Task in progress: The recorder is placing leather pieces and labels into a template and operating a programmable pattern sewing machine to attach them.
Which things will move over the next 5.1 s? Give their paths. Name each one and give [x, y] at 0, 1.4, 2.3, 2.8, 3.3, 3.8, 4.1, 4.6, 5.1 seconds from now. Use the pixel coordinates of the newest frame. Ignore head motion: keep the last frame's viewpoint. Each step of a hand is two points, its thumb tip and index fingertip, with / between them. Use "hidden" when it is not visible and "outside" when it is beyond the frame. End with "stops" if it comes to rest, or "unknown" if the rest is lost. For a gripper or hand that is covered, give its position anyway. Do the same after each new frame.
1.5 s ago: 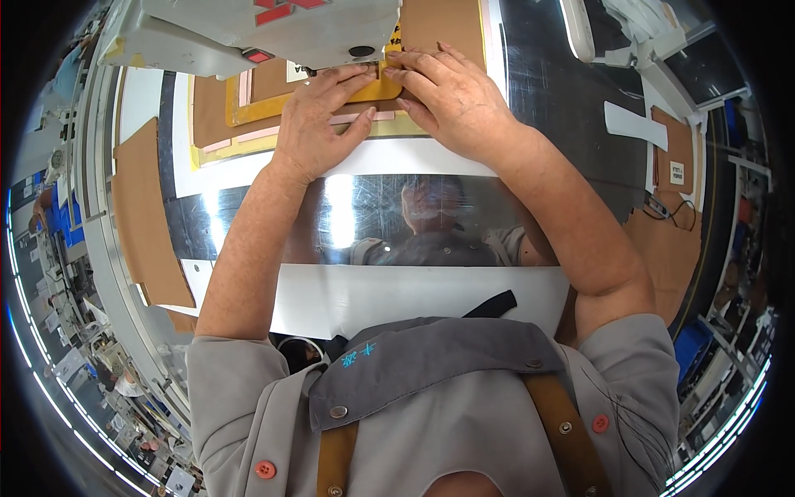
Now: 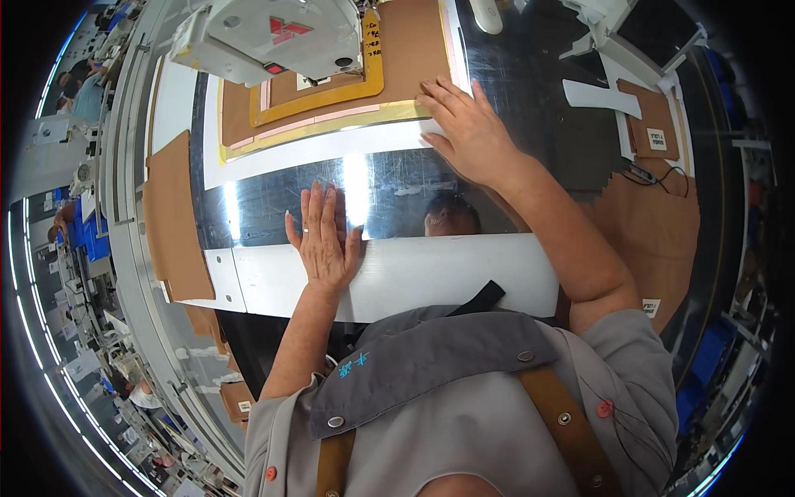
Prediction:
brown panel with labeled pocket: [333, 68] [399, 46] [418, 116] [426, 188] [439, 189] [629, 245] [621, 237] [642, 268] [645, 261]
left hand: [354, 227]/[329, 190] [313, 156]/[289, 131] [319, 185]/[306, 191] [318, 287]/[299, 276] [341, 248]/[337, 248] [502, 323]/[494, 316] [455, 300]/[452, 293] [404, 296]/[402, 289] [353, 283]/[352, 279]
right hand: [427, 135]/[422, 97] [505, 87]/[510, 69] [548, 164]/[556, 171] [518, 257]/[513, 248] [534, 230]/[517, 223] [696, 313]/[694, 300] [670, 323]/[669, 320] [581, 299]/[589, 294] [587, 313]/[588, 310]

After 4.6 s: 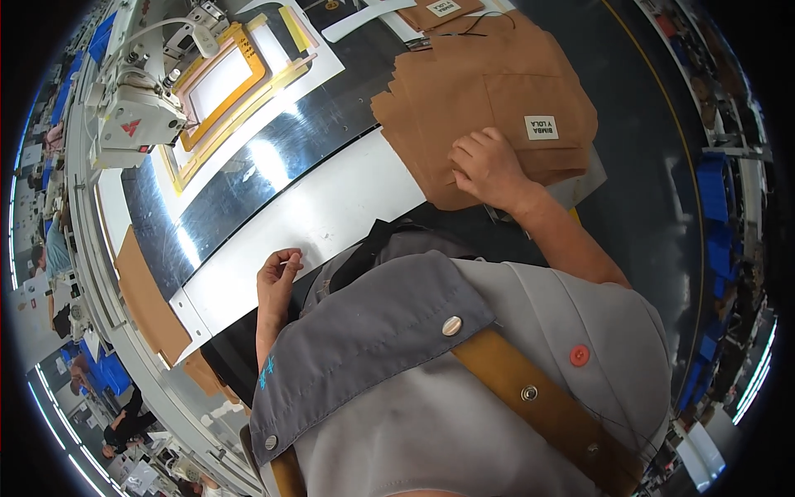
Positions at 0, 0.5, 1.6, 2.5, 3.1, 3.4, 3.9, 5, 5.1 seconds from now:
brown panel with labeled pocket: [499, 107] [395, 74] stops
translucent white adhesive strip: [368, 15] [368, 15] [373, 22] [368, 25] [316, 38] [263, 134] [274, 142] [246, 148] [248, 140]
white backing paper strip: hidden hidden hidden hidden hidden [270, 130] outside hidden hidden
left hand: [298, 256]/[300, 254] [264, 268]/[268, 269] [260, 235]/[266, 241] [259, 215]/[265, 214] [255, 172]/[261, 165] [259, 133]/[269, 139] [241, 167]/[243, 174] [213, 169]/[216, 167] [214, 168]/[210, 173]
right hand: [458, 174]/[457, 163] [466, 180]/[468, 177] [358, 34]/[361, 33] [353, 32]/[365, 27] [301, 44]/[306, 30] [269, 136]/[271, 128] outside [270, 127]/[278, 126] [278, 111]/[286, 109]

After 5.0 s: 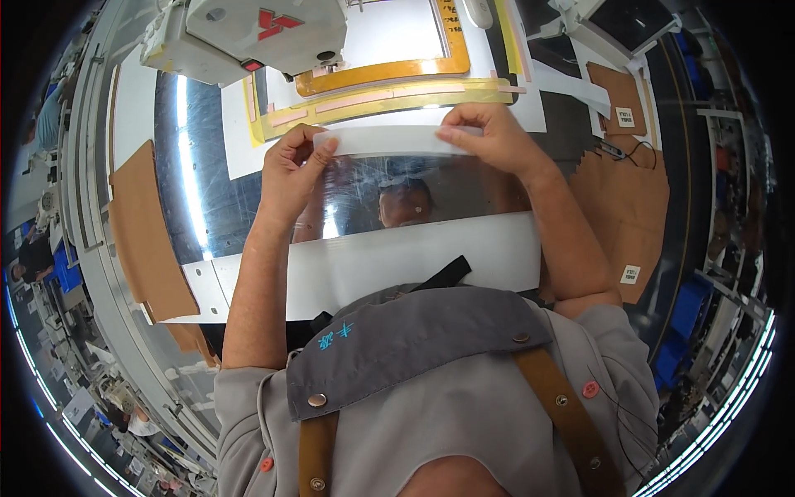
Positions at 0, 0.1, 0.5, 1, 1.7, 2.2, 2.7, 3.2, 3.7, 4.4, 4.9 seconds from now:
translucent white adhesive strip: [393, 139] [388, 123] [388, 95] [386, 89] [386, 93] [384, 91] [397, 82] [377, 86] stops
plain brown leather panel: [147, 234] [147, 234] [147, 234] [147, 234] [147, 234] [147, 234] [147, 234] [148, 245] [147, 232] [431, 197] [434, 213]
left hand: [341, 146]/[339, 141] [325, 133]/[313, 134] [361, 141]/[343, 110] [382, 144]/[348, 90] [376, 133]/[341, 82] [376, 126]/[336, 80] [360, 118]/[326, 74] [155, 213]/[152, 219] [148, 214]/[147, 222] [390, 220]/[380, 198] [343, 172]/[337, 146]
right hand: [439, 135]/[443, 136] [451, 118]/[456, 118] [447, 91]/[455, 89] [431, 118]/[434, 89] [410, 131]/[431, 76] [413, 120]/[435, 75] [439, 100]/[475, 66] [460, 85]/[492, 52] [469, 86]/[488, 60] [480, 136]/[490, 108] [486, 198]/[492, 176]

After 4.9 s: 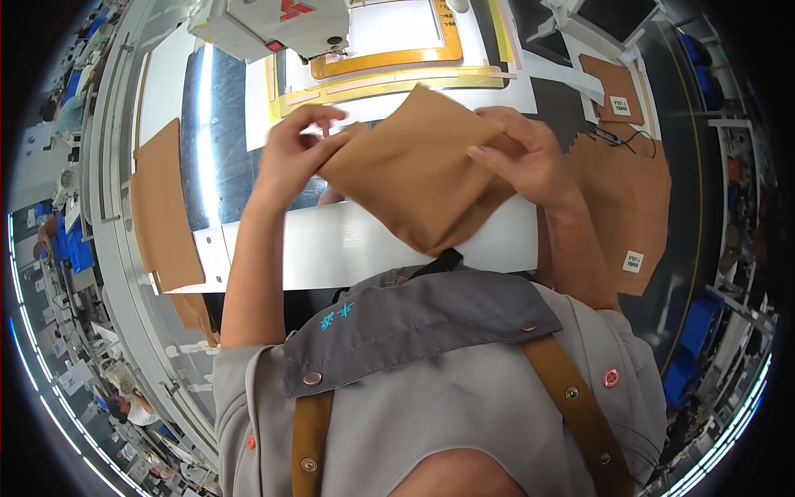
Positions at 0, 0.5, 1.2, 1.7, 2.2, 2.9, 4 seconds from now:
plain brown leather panel: [420, 168] [374, 204] [391, 180] [415, 153] [410, 143] [403, 76] [409, 39]
left hand: [346, 140]/[343, 120] [333, 227]/[329, 188] [304, 182]/[297, 163] [331, 126]/[311, 122] [316, 113]/[303, 123] [260, 67]/[256, 64] [312, 125]/[297, 92]
right hand: [468, 155]/[473, 136] [363, 178]/[372, 150] [420, 143]/[437, 142] [465, 100]/[475, 91] [477, 79]/[488, 82] outside [480, 98]/[491, 64]

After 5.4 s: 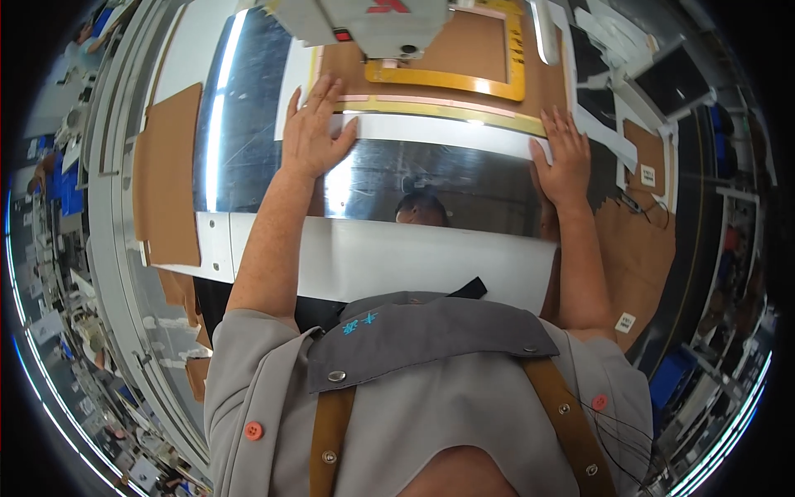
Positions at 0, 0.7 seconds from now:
plain brown leather panel: [441, 52] [457, 54]
left hand: [352, 120]/[338, 82] [329, 118]/[326, 85]

